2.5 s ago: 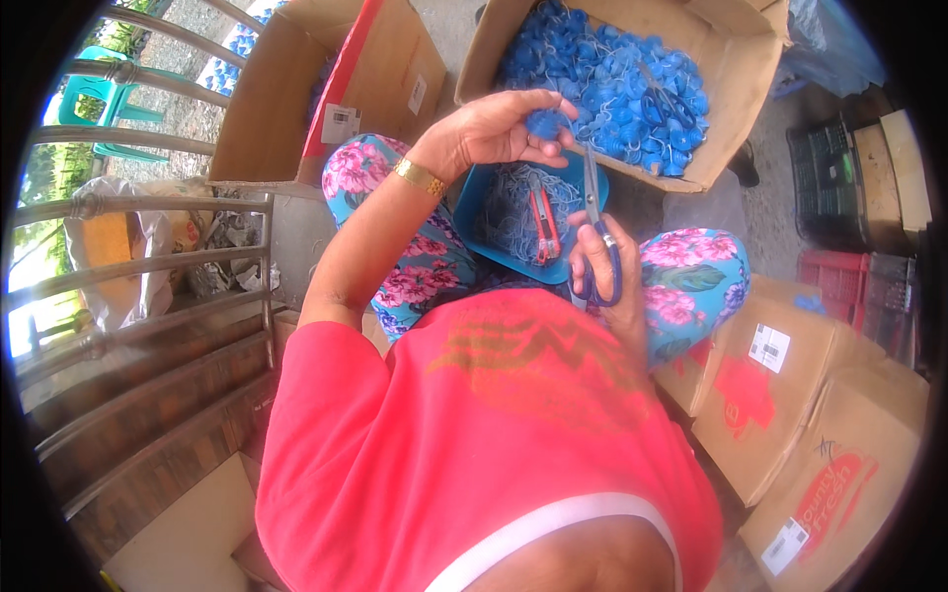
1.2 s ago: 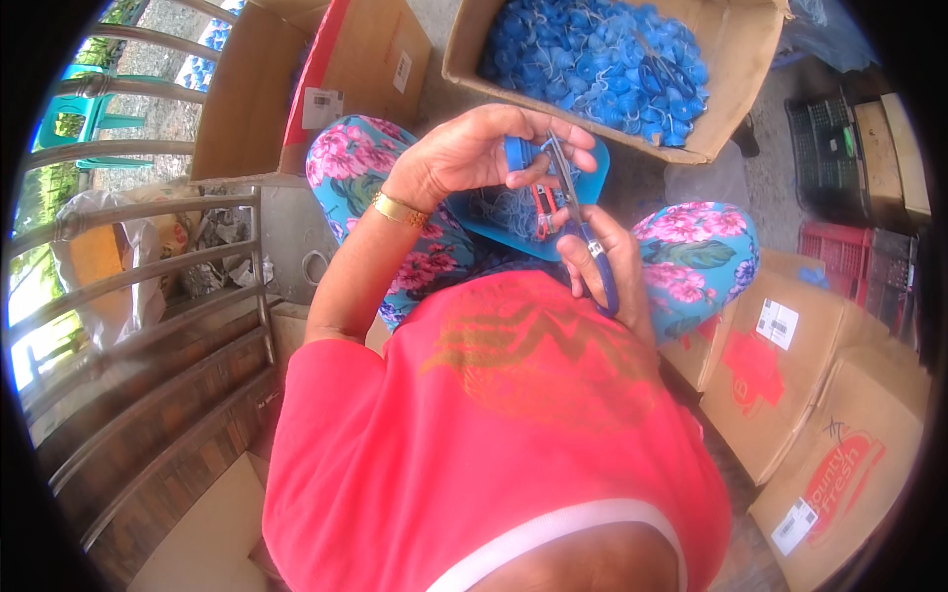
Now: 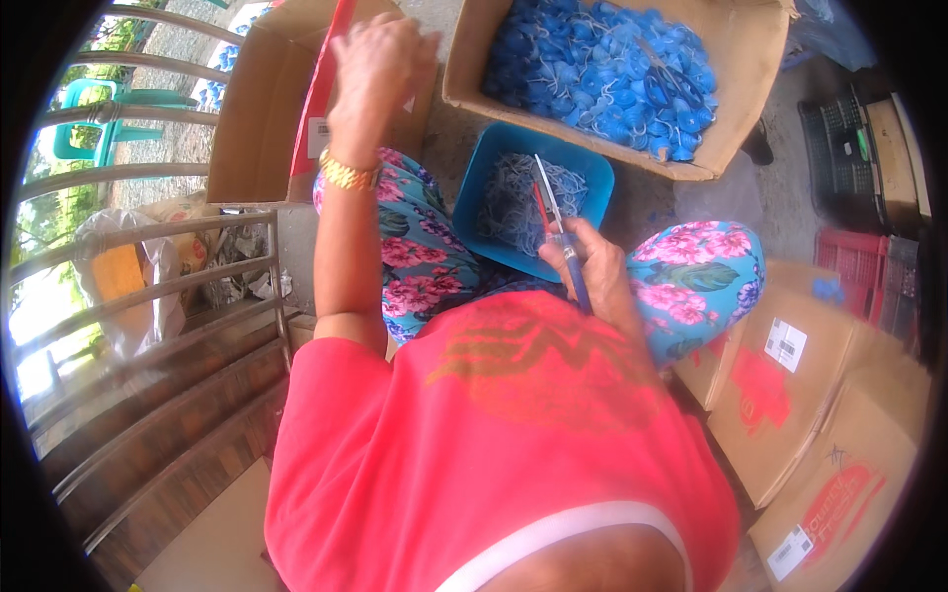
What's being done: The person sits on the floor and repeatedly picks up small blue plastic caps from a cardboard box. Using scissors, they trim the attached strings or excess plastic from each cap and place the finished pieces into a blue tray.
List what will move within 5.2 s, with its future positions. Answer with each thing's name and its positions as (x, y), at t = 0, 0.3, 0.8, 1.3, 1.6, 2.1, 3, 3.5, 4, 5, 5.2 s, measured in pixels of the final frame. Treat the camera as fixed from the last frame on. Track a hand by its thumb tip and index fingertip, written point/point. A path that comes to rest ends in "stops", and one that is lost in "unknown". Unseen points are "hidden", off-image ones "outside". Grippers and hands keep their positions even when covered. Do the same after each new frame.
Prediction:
blue-handled scissors: (561, 237) (558, 240) (543, 242) (530, 242) (580, 167) (586, 92) (602, 95) (606, 135) (566, 155) (555, 186) (540, 190)
blue plastic cap: hidden hidden hidden hidden hidden (511, 50) (516, 68) (499, 60) (484, 82) (504, 115) (494, 129)
left hand: (428, 39)/(406, 32) (425, 38)/(413, 33) (518, 33)/(512, 32) (522, 48)/(519, 33) (530, 53)/(521, 38) (522, 55)/(521, 42) (514, 43)/(537, 52) (477, 53)/(518, 36) (446, 59)/(510, 61) (474, 83)/(534, 109) (468, 98)/(520, 123)
right hand: (539, 250)/(559, 227) (536, 256)/(556, 231) (534, 268)/(551, 224) (548, 273)/(551, 231) (600, 180)/(595, 152) (599, 123)/(611, 97) (590, 118)/(618, 88) (583, 157)/(599, 114) (557, 208)/(578, 131) (544, 228)/(560, 156) (541, 226)/(547, 164)

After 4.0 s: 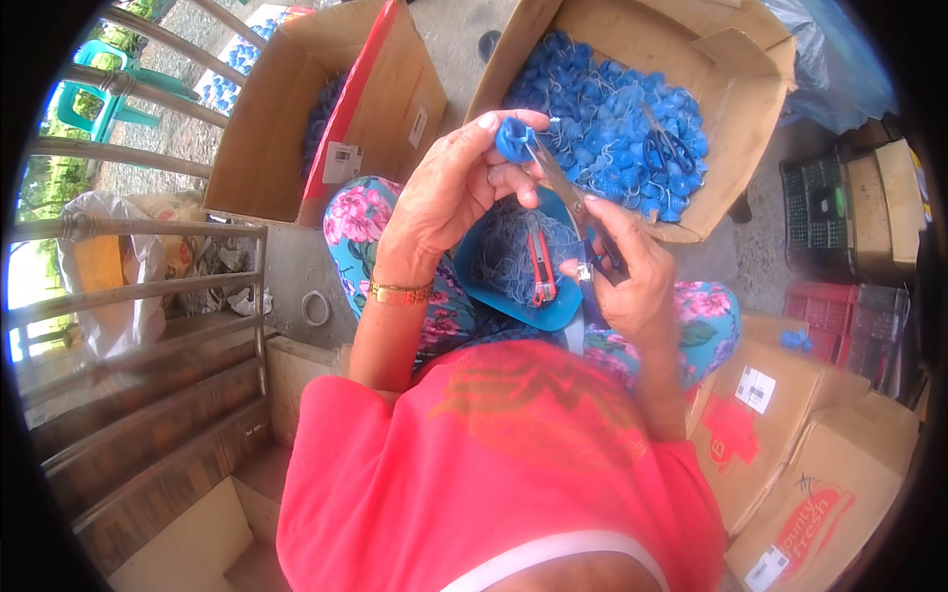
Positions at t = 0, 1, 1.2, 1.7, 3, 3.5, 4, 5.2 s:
blue-handled scissors: (578, 218) (564, 245) (547, 246) (566, 291) (573, 308) (566, 308) (577, 260) (479, 255)
blue plastic cap: (514, 141) (529, 175) (513, 185) (518, 200) (510, 234) (516, 243) (526, 236) (500, 211)
left hand: (485, 113)/(539, 122) (508, 142)/(555, 172) (495, 153)/(536, 181) (498, 188)/(523, 175) (511, 209)/(566, 203) (528, 232)/(573, 229) (515, 195)/(549, 211) (479, 215)/(508, 189)
right hand: (563, 265)/(592, 197) (548, 283)/(574, 219) (542, 279)/(558, 224) (537, 303)/(563, 252) (548, 330)/(563, 269) (543, 323)/(557, 270) (548, 283)/(582, 235) (515, 241)/(521, 224)

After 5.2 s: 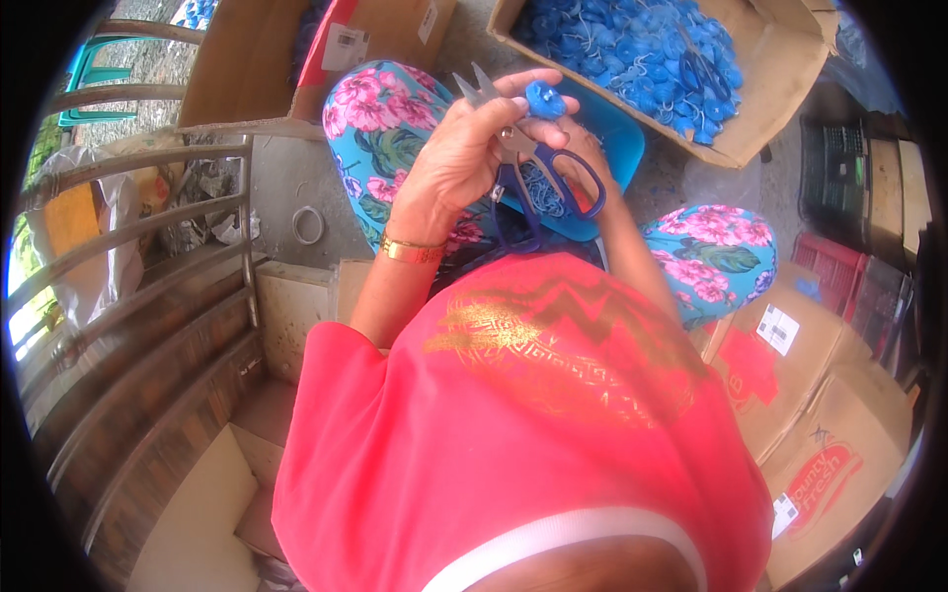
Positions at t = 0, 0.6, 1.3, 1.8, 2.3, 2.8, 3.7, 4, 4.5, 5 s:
blue-handled scissors: (517, 148) (512, 159) (514, 198) (510, 195) (518, 155) (532, 136) (549, 103) (562, 145) (544, 159) (550, 151)
red utility knife: hidden (638, 240) (590, 221) (605, 219) (632, 175) (647, 159) (648, 161) (663, 176) (643, 168) (627, 180)
blue plastic cap: (544, 101) (551, 109) (538, 158) (527, 161) (540, 114) (563, 92) (592, 105) (582, 110) (567, 119) (578, 112)
left hand: (521, 101)/(552, 79) (529, 92)/(565, 86) (521, 135)/(561, 144) (505, 139)/(553, 146) (519, 95)/(561, 102) (548, 70)/(581, 74) (575, 83)/(603, 86) (609, 131)/(613, 147) (547, 81)/(600, 99) (551, 80)/(599, 94)
right hand: (536, 145)/(541, 128) (607, 144)/(600, 123) (577, 231)/(575, 196) (600, 214)/(583, 182) (634, 191)/(614, 147) (623, 166)/(626, 118) (610, 166)/(626, 109) (603, 165)/(639, 104) (615, 182)/(626, 124) (597, 182)/(607, 118)

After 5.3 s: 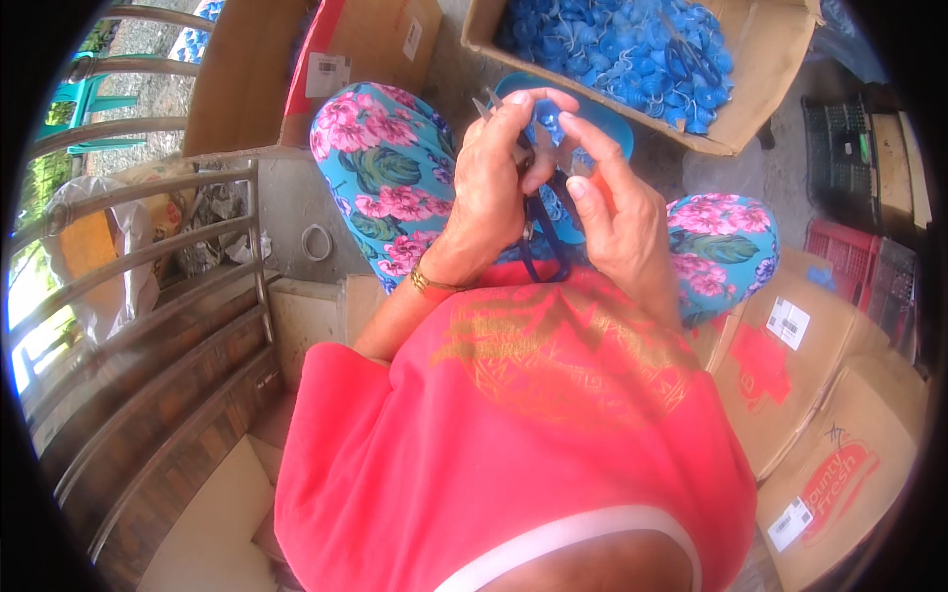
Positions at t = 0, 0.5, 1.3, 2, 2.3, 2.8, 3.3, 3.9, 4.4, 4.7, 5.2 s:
blue-handled scissors: (521, 163) (521, 169) (530, 174) (525, 204) (524, 206) (530, 201) (541, 200) (538, 199) (538, 158) (534, 160) (520, 160)
red utility knife: (576, 167) (581, 171) (589, 168) (577, 173) (567, 173) (562, 166) (568, 165) (593, 184) (599, 194) (600, 187) (547, 166)
blue plastic cap: (547, 121) (547, 129) (551, 127) (546, 136) (537, 138) (537, 133) (542, 132) (544, 127) (575, 147) (564, 145) (496, 61)
left hand: (519, 98)/(569, 108) (525, 102)/(572, 122) (525, 93)/(573, 111) (526, 85)/(564, 131) (521, 92)/(561, 133) (521, 99)/(567, 123) (521, 97)/(574, 119) (518, 100)/(569, 114) (591, 166)/(572, 130) (585, 163)/(573, 122) (528, 45)/(539, 42)
right hand: (576, 182)/(572, 121) (579, 188)/(571, 129) (598, 166)/(575, 135) (573, 194)/(573, 129) (566, 186)/(558, 130) (566, 173)/(557, 128) (567, 169)/(561, 121) (597, 151)/(570, 129) (618, 151)/(574, 150) (625, 141)/(587, 121) (549, 148)/(545, 118)

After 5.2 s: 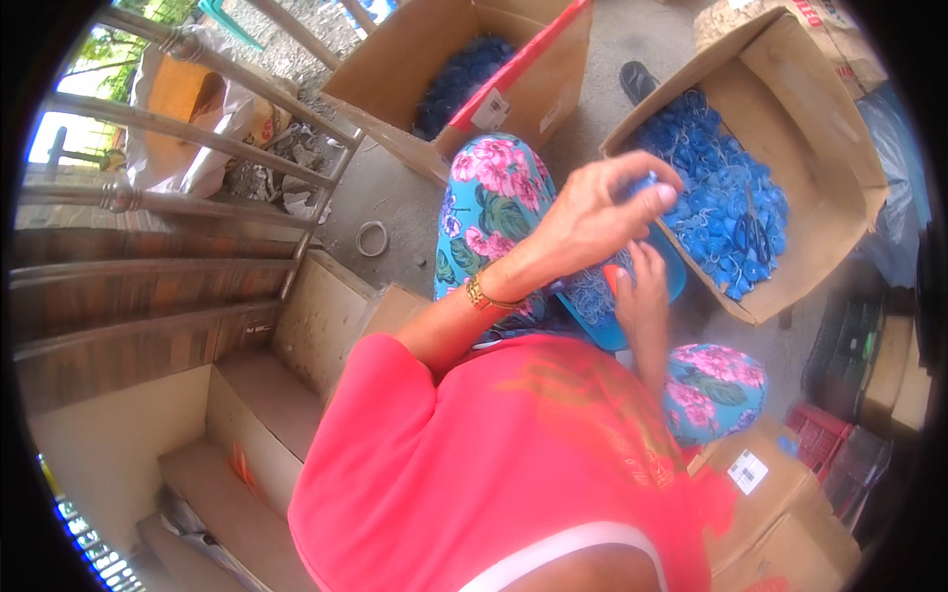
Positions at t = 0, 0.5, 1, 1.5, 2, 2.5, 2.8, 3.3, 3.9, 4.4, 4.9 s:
blue-handled scissors: (608, 264) (598, 260) (567, 260) (556, 285) (647, 309) (735, 302) (737, 297) (722, 304) (718, 315) (668, 315) (666, 312)
red utility knife: (613, 277) (622, 285) (632, 295) stops
blue plastic cap: hidden hidden hidden hidden (675, 174) (689, 245) (681, 268) (663, 249) (668, 266) (666, 221) (659, 225)
left hand: (670, 192)/(671, 188) (628, 161)/(638, 161) (605, 55)/(601, 14) (637, 158)/(643, 137) (689, 150)/(688, 164) (687, 254)/(690, 230) (669, 287)/(700, 253) (668, 260)/(684, 231) (667, 292)/(684, 244) (663, 237)/(676, 197) (669, 236)/(666, 208)
right hand: (622, 264)/(629, 239) (590, 271)/(599, 256) (574, 287)/(582, 292) (566, 300)/(577, 313) (630, 318)/(635, 322) (692, 294)/(696, 293) (686, 281)/(702, 278) (686, 308)/(683, 295) (671, 314)/(684, 304) (638, 333)/(669, 338) (638, 328)/(663, 341)

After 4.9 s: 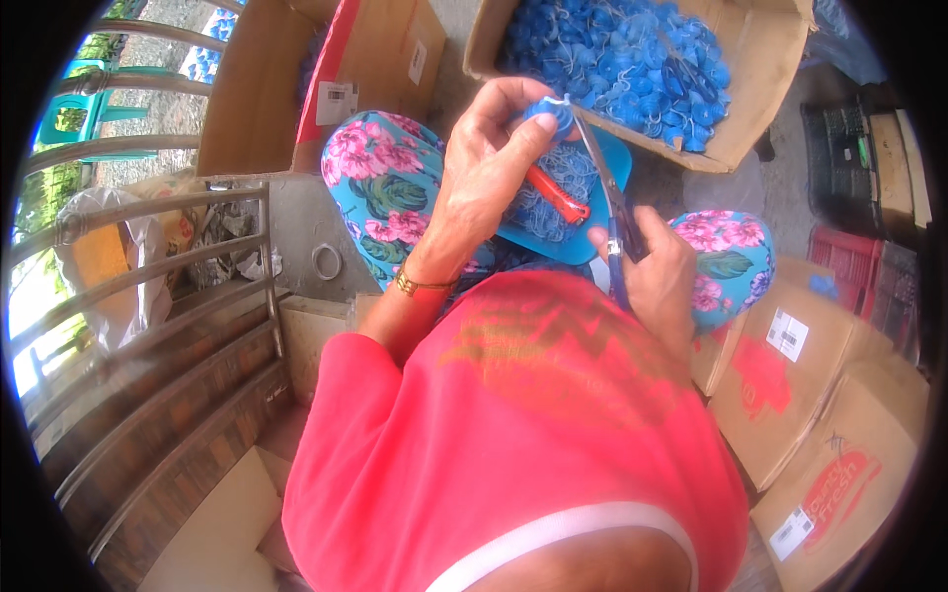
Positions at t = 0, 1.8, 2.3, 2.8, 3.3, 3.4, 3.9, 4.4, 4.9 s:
blue-handled scissors: (615, 204) (612, 229) (625, 230) (627, 224) (622, 244) (624, 237) (614, 234) (608, 214) (610, 206)
blue plastic cap: (548, 118) (547, 159) (561, 153) (568, 155) (563, 167) (567, 168) (557, 181) (533, 146) (542, 136)
left hand: (562, 126)/(549, 97) (538, 168)/(596, 118) (523, 128)/(613, 116) (539, 131)/(610, 108) (533, 137)/(623, 125) (534, 139)/(627, 133) (554, 155)/(599, 153) (530, 156)/(555, 101) (556, 164)/(559, 110)
right hand: (590, 235)/(627, 235) (590, 274)/(640, 245) (603, 262)/(652, 243) (601, 250)/(651, 249) (608, 283)/(612, 267) (608, 277)/(611, 271) (602, 259)/(601, 279) (586, 246)/(638, 240) (591, 236)/(642, 229)

